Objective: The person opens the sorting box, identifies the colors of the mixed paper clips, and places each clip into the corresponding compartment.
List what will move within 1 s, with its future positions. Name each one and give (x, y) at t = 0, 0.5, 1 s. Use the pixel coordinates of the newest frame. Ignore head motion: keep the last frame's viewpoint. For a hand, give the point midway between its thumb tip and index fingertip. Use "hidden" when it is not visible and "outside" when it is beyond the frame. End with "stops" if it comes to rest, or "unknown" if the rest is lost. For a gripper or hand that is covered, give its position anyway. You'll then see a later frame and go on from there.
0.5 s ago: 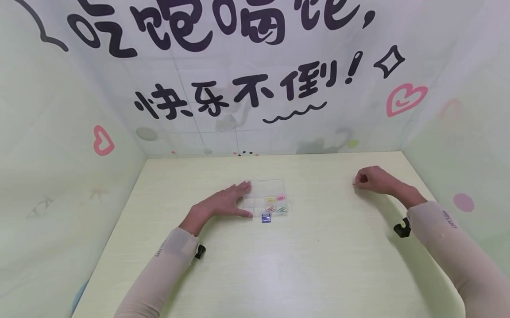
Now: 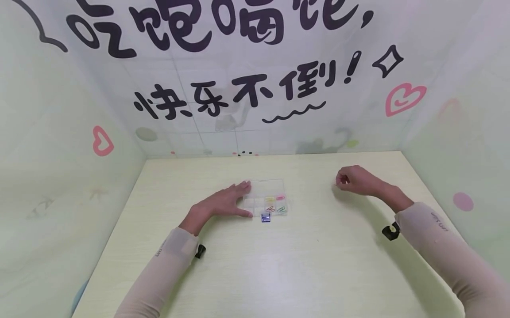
small pale paper clip: (335, 185) (310, 190) hidden
right hand: (331, 186) (307, 191) unknown

